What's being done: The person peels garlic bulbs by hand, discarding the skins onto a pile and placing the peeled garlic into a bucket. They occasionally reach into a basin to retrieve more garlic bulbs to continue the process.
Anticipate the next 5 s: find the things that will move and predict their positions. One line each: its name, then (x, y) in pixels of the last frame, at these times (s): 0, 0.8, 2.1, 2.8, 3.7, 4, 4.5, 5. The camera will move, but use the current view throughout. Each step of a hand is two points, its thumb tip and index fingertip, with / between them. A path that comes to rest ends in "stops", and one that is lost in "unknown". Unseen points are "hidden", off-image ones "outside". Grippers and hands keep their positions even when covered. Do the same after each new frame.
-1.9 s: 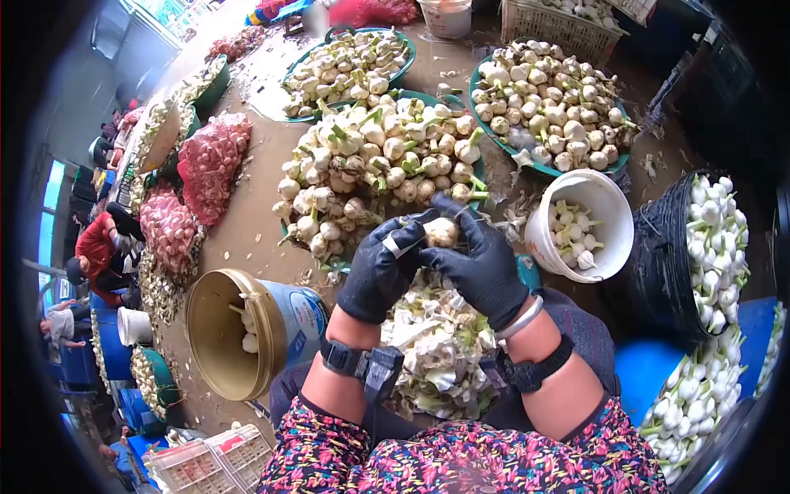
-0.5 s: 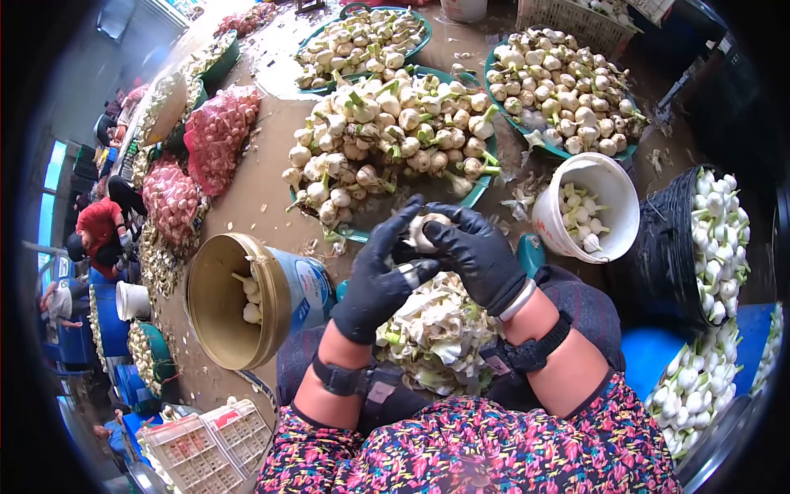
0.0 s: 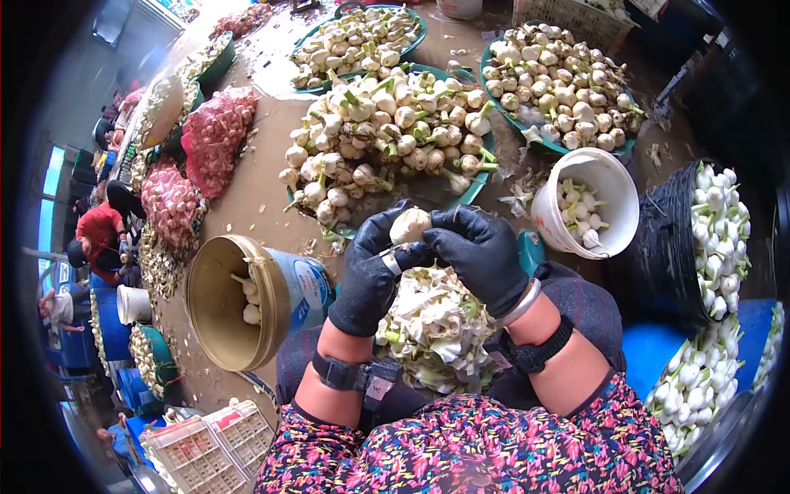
garlic bulb: (410, 226) (408, 231) (407, 235) (422, 242) (416, 228) (411, 237) (448, 240) (582, 176)
left hand: (416, 246)/(412, 209) (419, 252)/(403, 202) (412, 261)/(403, 210) (435, 268)/(423, 212) (411, 238)/(415, 207) (385, 241)/(404, 208) (434, 247)/(445, 221) (438, 170)/(437, 154)
right hand: (433, 235)/(433, 227) (444, 230)/(436, 209) (431, 242)/(422, 218) (444, 229)/(442, 228) (425, 240)/(421, 256) (458, 218)/(457, 233) (479, 212)/(476, 218) (460, 275)/(457, 274)

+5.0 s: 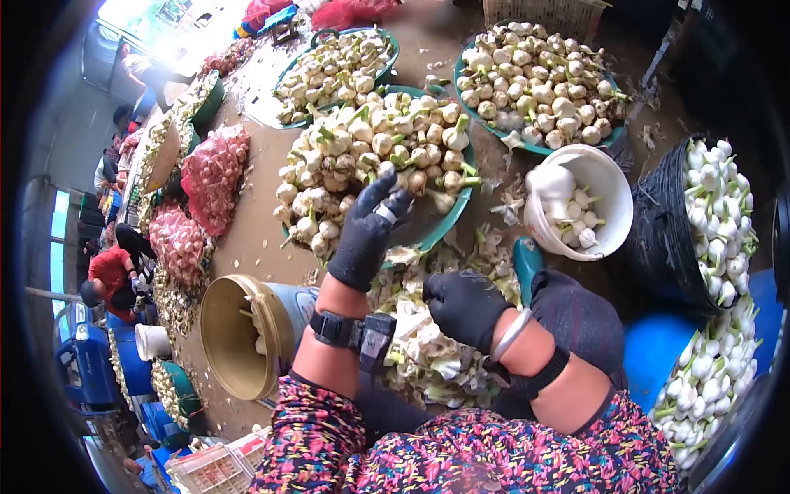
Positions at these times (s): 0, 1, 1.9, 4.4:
garlic bulb: hidden (407, 243) (396, 259) (403, 202)
left hand: (400, 201)/(402, 184) (368, 244)/(381, 216) (375, 270)/(380, 249) (377, 217)/(380, 196)
right hand: (434, 300)/(433, 298) (403, 267)/(406, 220) (391, 281)/(392, 235) (418, 291)/(416, 281)

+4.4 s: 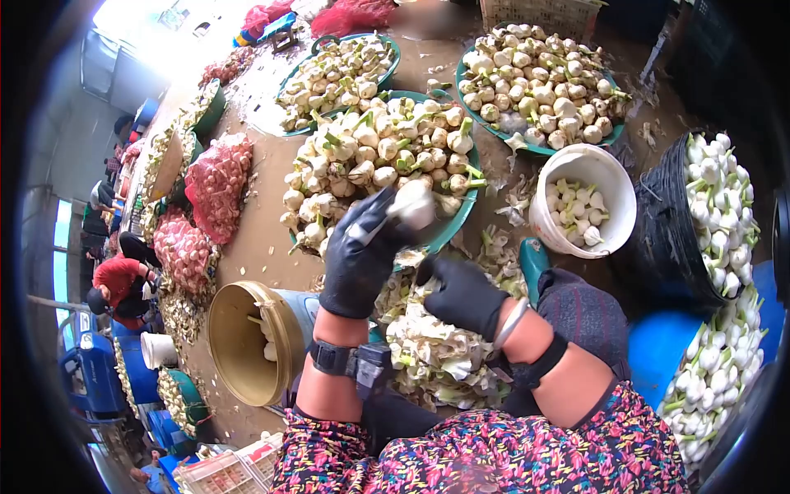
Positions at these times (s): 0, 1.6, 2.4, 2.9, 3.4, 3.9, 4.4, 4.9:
garlic bulb with green stem: hidden (404, 253) (406, 266) (409, 261) (408, 288) (380, 255) (404, 264) (395, 256)
left hand: (388, 220)/(391, 200) (386, 260)/(391, 251) (386, 270)/(387, 251) (396, 270)/(394, 238) (381, 264)/(379, 235) (365, 257)/(369, 241) (377, 263)/(379, 232) (365, 258)/(367, 232)
right hand: (430, 292)/(428, 282) (398, 280)/(406, 223) (419, 237)/(398, 263) (426, 239)/(412, 243) (416, 253)/(400, 271) (414, 295)/(406, 286) (418, 266)/(416, 237) (433, 281)/(429, 272)

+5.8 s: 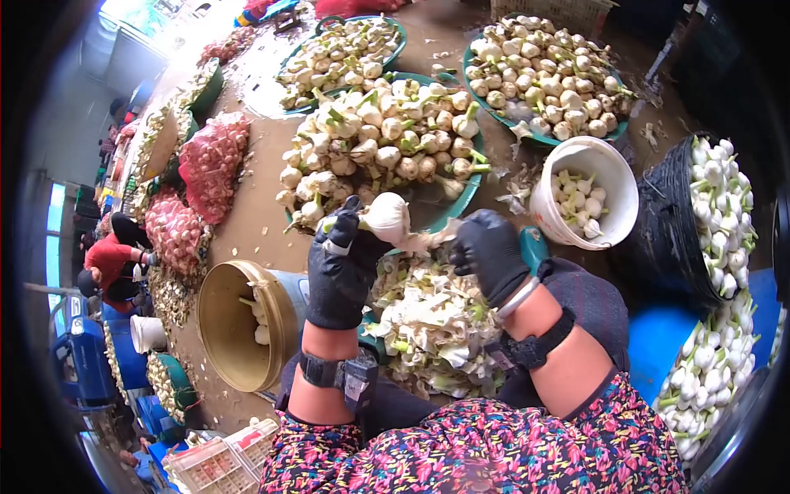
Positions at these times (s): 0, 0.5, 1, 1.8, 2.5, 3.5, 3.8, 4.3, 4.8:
garlic bulb with green stem: (385, 217) (374, 191) hidden hidden hidden hidden hidden hidden hidden
garlic bulb with thin green stem: hidden hidden hidden (405, 241) (405, 279) (355, 227) (402, 253) (406, 263) (244, 243)
left hand: (352, 221)/(359, 208) (348, 196)/(352, 173) (386, 236)/(389, 220) (378, 245)/(385, 230) (375, 263)/(388, 243) (340, 243)/(343, 224) (372, 246)/(377, 230) (399, 254)/(400, 237) (233, 249)/(234, 238)
right hand: (456, 225)/(454, 232) (457, 261)/(458, 258) (441, 257)/(439, 254) (395, 266)/(406, 220) (409, 244)/(388, 261) (397, 315)/(400, 299) (417, 264)/(418, 238) (420, 269)/(424, 257) (452, 322)/(448, 317)

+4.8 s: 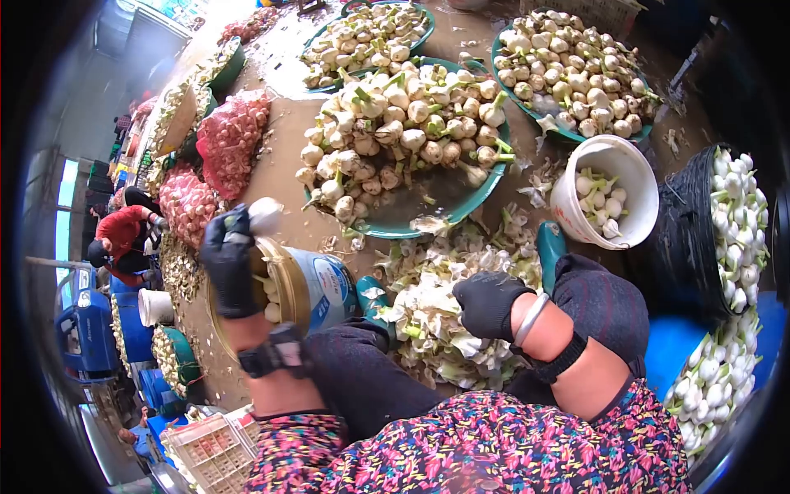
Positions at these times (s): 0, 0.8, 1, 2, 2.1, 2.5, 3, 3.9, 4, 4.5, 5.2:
large garlic bulb with green stem: hidden hidden hidden hidden hidden hidden (429, 183) (432, 222) (434, 222) (442, 232) (446, 240)
left hand: (251, 222)/(253, 211) (435, 204)/(431, 196) (442, 231)/(446, 229) (419, 155)/(406, 130) (423, 156)/(413, 128) (441, 193)/(432, 166) (404, 191)/(411, 183) (406, 226)/(413, 213) (404, 226)/(413, 213) (418, 238)/(425, 219) (414, 241)/(417, 226)
right hand: (471, 310)/(467, 304) (457, 273)/(462, 264) (457, 277)/(461, 267) (461, 283)/(462, 264) (462, 281)/(463, 266) (458, 288)/(459, 271) (451, 248)/(457, 189) (423, 250)/(434, 193) (423, 249)/(436, 193) (458, 207)/(432, 207) (443, 245)/(446, 218)

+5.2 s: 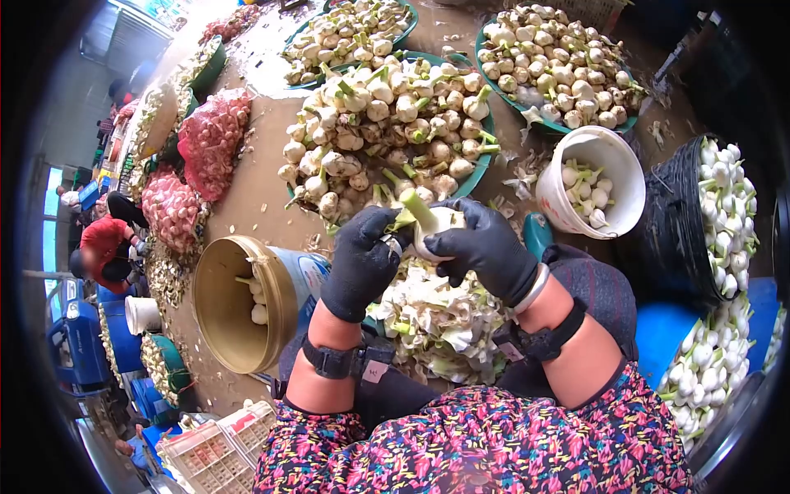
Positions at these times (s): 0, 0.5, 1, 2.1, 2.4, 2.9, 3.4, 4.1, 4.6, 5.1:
large garlic bulb with green stem: (436, 232) (429, 262) (421, 222) (383, 198) (411, 209) hidden hidden hidden hidden hidden
garlic bulb with green stem: hidden hidden hidden hidden hidden hidden hidden (424, 216) (431, 214) (420, 239)
left hand: (403, 235)/(406, 219) (391, 227)/(393, 203) (398, 241)/(398, 210) (351, 221)/(351, 200) (383, 237)/(380, 215) (231, 240)/(231, 224) (385, 221)/(387, 201) (405, 228)/(402, 205) (408, 234)/(405, 219) (387, 237)/(396, 221)
right hand: (434, 237)/(435, 210) (444, 260)/(421, 240) (446, 201)/(433, 199) (464, 207)/(465, 198) (429, 207)/(445, 214) (476, 257)/(473, 254) (462, 233)/(466, 218) (413, 247)/(422, 191) (423, 239)/(434, 185) (432, 226)/(414, 231)

